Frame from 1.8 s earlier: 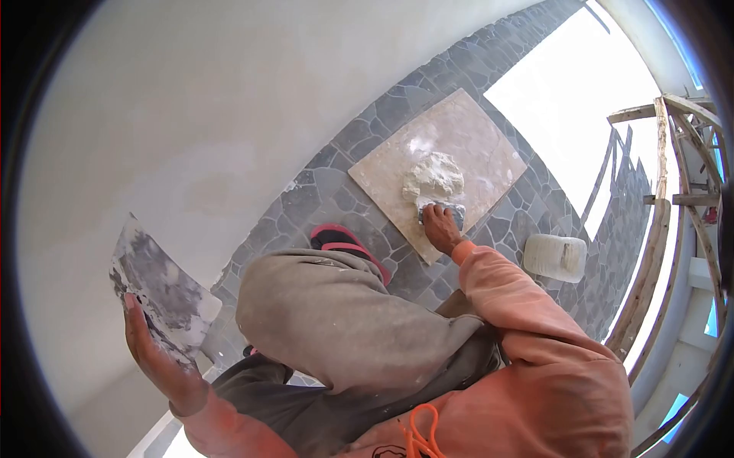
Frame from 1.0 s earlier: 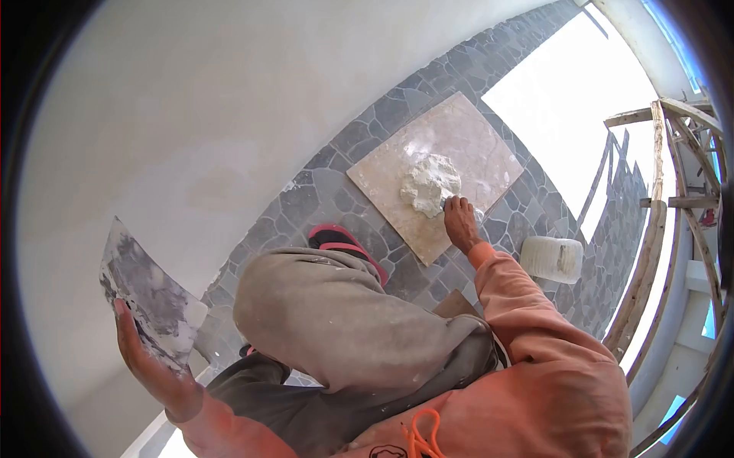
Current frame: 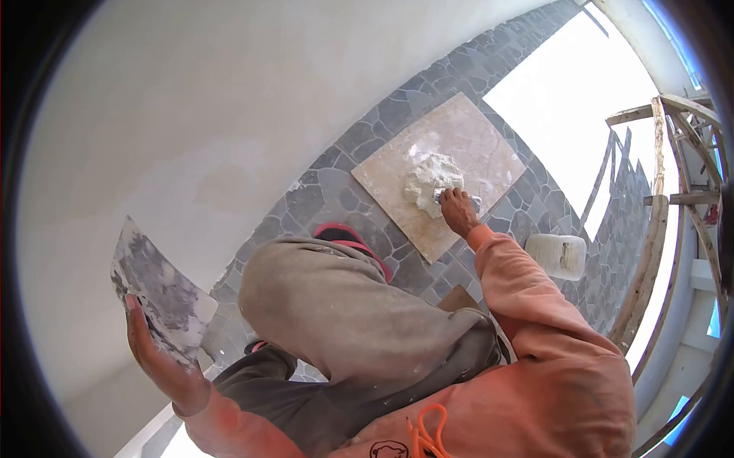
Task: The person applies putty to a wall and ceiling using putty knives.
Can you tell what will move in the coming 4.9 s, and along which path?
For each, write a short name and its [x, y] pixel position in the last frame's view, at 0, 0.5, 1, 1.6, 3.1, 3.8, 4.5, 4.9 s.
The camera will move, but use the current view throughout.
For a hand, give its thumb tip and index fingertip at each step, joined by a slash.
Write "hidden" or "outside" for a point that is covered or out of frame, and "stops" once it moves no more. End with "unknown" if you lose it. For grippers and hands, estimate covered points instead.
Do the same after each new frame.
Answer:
small dark putty scraper: [458, 200] [458, 214] [462, 201] [456, 201] [454, 218] [454, 209] [452, 199] [449, 209]
right hand: [445, 208]/[445, 204] [453, 220]/[450, 214] [454, 211]/[456, 208] [446, 211]/[447, 209] [446, 228]/[445, 223] [446, 219]/[445, 216] [442, 215]/[442, 214] [438, 219]/[437, 216]

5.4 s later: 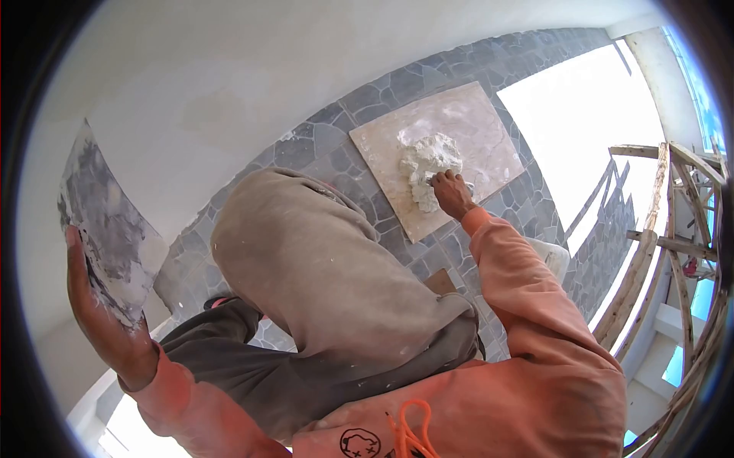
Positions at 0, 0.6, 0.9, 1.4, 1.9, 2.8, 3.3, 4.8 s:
small dark putty scraper: [450, 182] [448, 184] [449, 187] [451, 185] [448, 181] [435, 193] [433, 175] [425, 184]
left hand: [93, 263]/[76, 227] [100, 264]/[74, 231] [96, 263]/[79, 229] [84, 263]/[74, 229] [83, 269]/[74, 234] [84, 262]/[72, 230] [96, 267]/[74, 235] [92, 272]/[66, 240]
right hand: [439, 191]/[437, 187] [438, 194]/[439, 191] [441, 196]/[440, 193] [443, 193]/[444, 192] [438, 190]/[437, 187] [423, 206]/[426, 204] [419, 185]/[422, 182] [413, 192]/[415, 190]

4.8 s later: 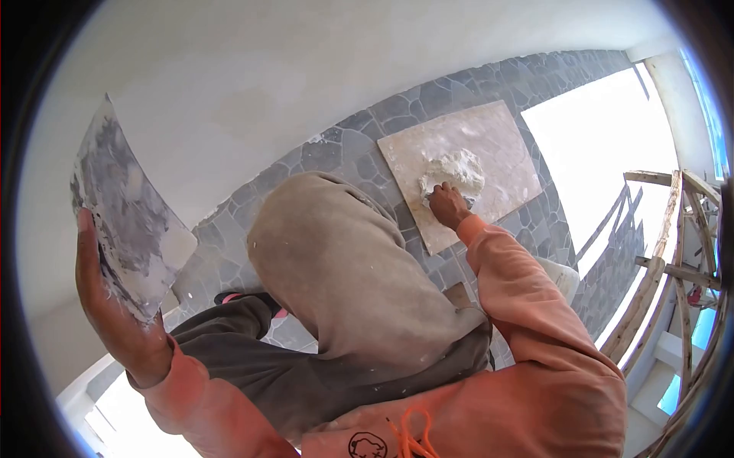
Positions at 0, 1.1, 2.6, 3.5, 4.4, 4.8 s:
wide metal putty blade: [130, 213] [142, 206] [143, 210] [334, 208] [399, 270] [357, 242]
small dark putty scraper: [447, 198] [463, 194] [447, 189] [488, 206] [497, 269] [500, 191]
left hand: [114, 249]/[87, 211] [120, 241]/[103, 198] [118, 243]/[96, 203] [252, 188]/[268, 142] [370, 256]/[380, 231] [295, 233]/[305, 184]
right hand: [436, 204]/[438, 203] [463, 211]/[460, 202] [435, 199]/[437, 197] [501, 204]/[490, 198] [508, 316]/[484, 312] [510, 207]/[506, 195]

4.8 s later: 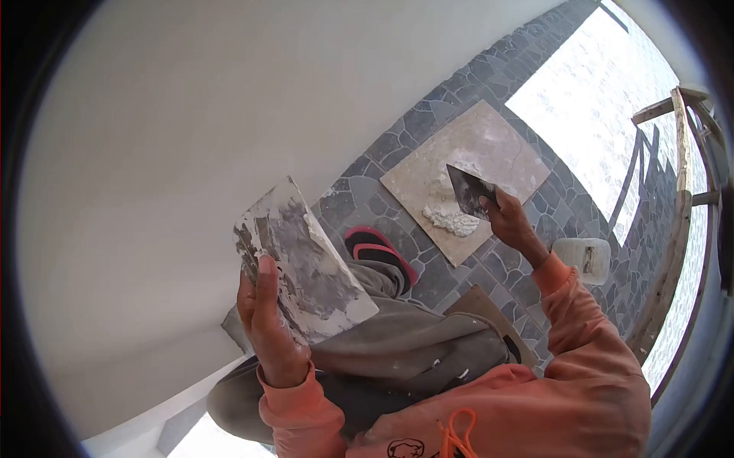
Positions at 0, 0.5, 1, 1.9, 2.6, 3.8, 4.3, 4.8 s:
wide metal putty blade: [302, 263] [315, 260] [314, 261] [324, 250] [396, 210] [365, 218] [381, 222] [318, 230]
small dark putty scraper: [471, 192] [484, 247] [457, 236] [470, 213] [486, 211] [479, 124] [426, 161] [462, 203]
left hand: [260, 263]/[271, 239] [278, 255]/[285, 235] [275, 255]/[282, 234] [278, 249]/[289, 236] [361, 197]/[390, 183] [309, 211]/[342, 194] [332, 211]/[368, 190] [259, 233]/[284, 210]
right hand: [484, 203]/[479, 193] [489, 251]/[492, 252] [456, 248]/[464, 243] [479, 215]/[478, 205] [499, 255]/[495, 207] [506, 128]/[495, 112] [442, 144]/[419, 149] [472, 204]/[469, 203]

